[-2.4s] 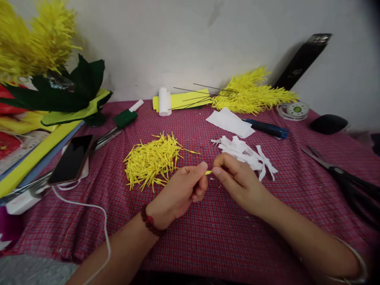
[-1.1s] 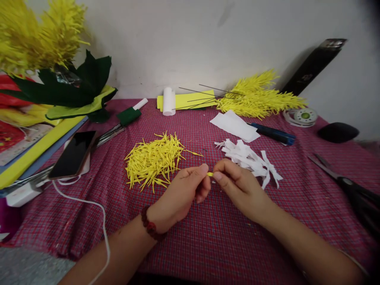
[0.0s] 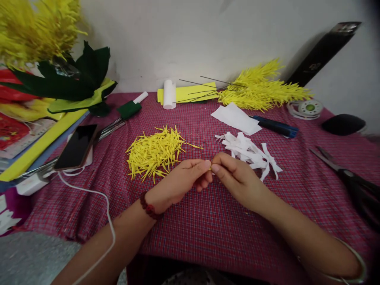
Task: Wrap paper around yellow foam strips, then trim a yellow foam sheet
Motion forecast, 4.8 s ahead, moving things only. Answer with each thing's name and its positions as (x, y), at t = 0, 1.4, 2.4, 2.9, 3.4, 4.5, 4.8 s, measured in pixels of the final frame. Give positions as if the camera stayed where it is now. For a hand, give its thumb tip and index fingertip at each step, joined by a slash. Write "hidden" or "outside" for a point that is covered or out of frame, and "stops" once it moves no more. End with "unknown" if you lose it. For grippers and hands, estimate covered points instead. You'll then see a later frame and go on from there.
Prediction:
left hand: (212, 161)/(210, 180) (206, 158)/(208, 175) (210, 160)/(211, 175) (211, 164)/(207, 176) (214, 168)/(210, 175) (209, 172)/(210, 179) (212, 168)/(211, 176)
right hand: (211, 165)/(214, 178) (214, 160)/(217, 169) (214, 165)/(213, 171) (215, 169)/(215, 174) (216, 170)/(217, 175) (218, 174)/(222, 180) (215, 165)/(219, 171)

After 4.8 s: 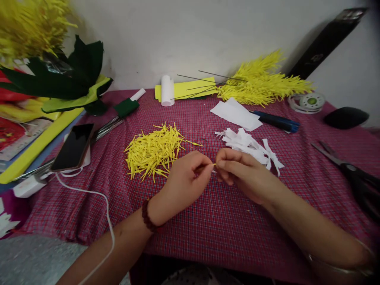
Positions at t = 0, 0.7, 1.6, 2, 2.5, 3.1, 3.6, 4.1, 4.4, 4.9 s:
small twisted yellow paper strip: (214, 165) (213, 171) (220, 164) (221, 162) (213, 162) (206, 162) (205, 160) (205, 161) (207, 162) (212, 166)
left hand: (212, 166)/(212, 174) (221, 167)/(225, 175) (222, 169)/(227, 183) (226, 171)/(230, 179) (215, 159)/(191, 178) (204, 149)/(191, 172) (201, 147)/(192, 172) (205, 153)/(205, 169) (208, 155)/(207, 171) (214, 166)/(205, 176)
right hand: (216, 163)/(220, 169) (215, 158)/(209, 160) unknown

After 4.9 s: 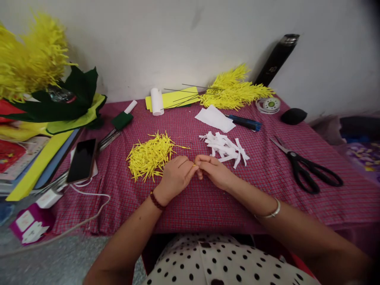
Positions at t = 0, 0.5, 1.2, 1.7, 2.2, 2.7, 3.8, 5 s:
small twisted yellow paper strip: (196, 165) (193, 164) (190, 163) (191, 162) (191, 160) (184, 153) hidden hidden
left hand: (197, 166)/(192, 173) (195, 160)/(193, 172) (186, 152)/(189, 169) (191, 156)/(188, 167) (190, 155)/(187, 166) (179, 149)/(179, 160) (192, 158)/(189, 169) (162, 157)/(161, 155)
right hand: (196, 163)/(198, 170) (196, 164)/(197, 169) (195, 162)/(198, 168) (195, 159)/(198, 167) (194, 157)/(199, 168) (195, 154)/(195, 166) (187, 169)/(192, 172) (232, 155)/(230, 139)

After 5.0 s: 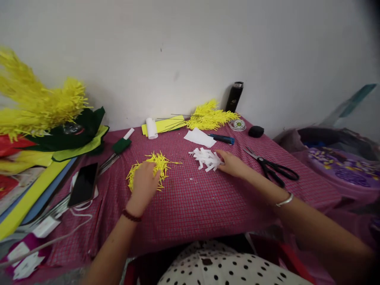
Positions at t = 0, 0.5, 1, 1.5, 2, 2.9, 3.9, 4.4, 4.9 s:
white paper sheet: (204, 140) (204, 140) (200, 141) (208, 136) (212, 200) (219, 190) (215, 198) (182, 203) (177, 210)
white paper sheet: (197, 136) (197, 136) (193, 137) (205, 131) (202, 185) (181, 191) (165, 182) stops
black-handled scissors: (266, 164) (266, 164) (266, 164) (266, 164) (266, 164) (266, 164) (266, 164) (268, 168) (263, 182)
pile of white paper strips: (207, 158) (197, 156) (203, 158) stops
left hand: (160, 172)/(159, 170) (212, 200)/(210, 199) (211, 198)/(208, 198) (211, 197)/(209, 196) (196, 174)/(193, 189) (188, 189)/(187, 185) (212, 200)/(210, 191) (181, 197)/(180, 194) (182, 199)/(181, 194)
right hand: (217, 166)/(214, 153) (200, 156)/(199, 152) (198, 135)/(198, 130) (204, 130)/(204, 129) (212, 178)/(209, 180) (218, 182)/(216, 178) (259, 174)/(256, 170) (272, 173)/(268, 164) unknown

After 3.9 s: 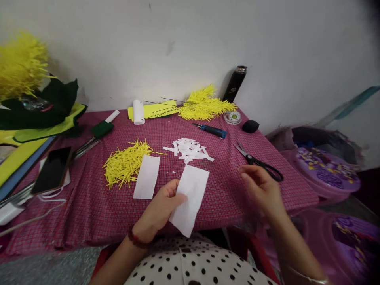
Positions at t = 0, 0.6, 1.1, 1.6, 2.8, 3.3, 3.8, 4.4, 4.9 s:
white paper sheet: (190, 199) (156, 200) (152, 207) (168, 203) (187, 173) (187, 171) (190, 171) (185, 173) (182, 166)
black-handled scissors: (254, 162) (254, 166) (246, 182) (234, 206) hidden (221, 175) (220, 173) (218, 168) (217, 172)
left hand: (189, 199)/(190, 188) (157, 192)/(158, 188) (156, 197)/(158, 189) (178, 189)/(179, 187) (194, 164)/(195, 165) (194, 161)/(194, 165) (198, 162)/(196, 167) (194, 164)/(192, 170) (188, 159)/(189, 162)
right hand: (243, 174)/(241, 169) (256, 172)/(256, 162) unknown

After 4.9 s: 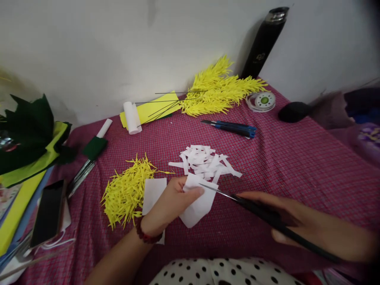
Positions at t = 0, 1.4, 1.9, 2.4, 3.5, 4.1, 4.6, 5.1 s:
white paper sheet: (198, 201) (202, 211) (203, 212) (191, 201) (195, 199) (202, 207) (205, 203) (195, 190)
black-handled scissors: (254, 207) (250, 209) (244, 206) (264, 202) (247, 202) (241, 202) (242, 191) (258, 201)
left hand: (205, 190)/(206, 189) (208, 193)/(208, 197) (214, 200)/(213, 200) (202, 187)/(201, 187) (204, 186)/(203, 187) (210, 189)/(209, 198) (215, 201)/(213, 201) (204, 187)/(203, 185)
right hand: (265, 235)/(237, 197) (257, 227)/(229, 203) (250, 221)/(225, 202) (271, 226)/(243, 191) (254, 223)/(229, 198) (248, 217)/(223, 202) (242, 204)/(224, 191) (264, 223)/(237, 192)

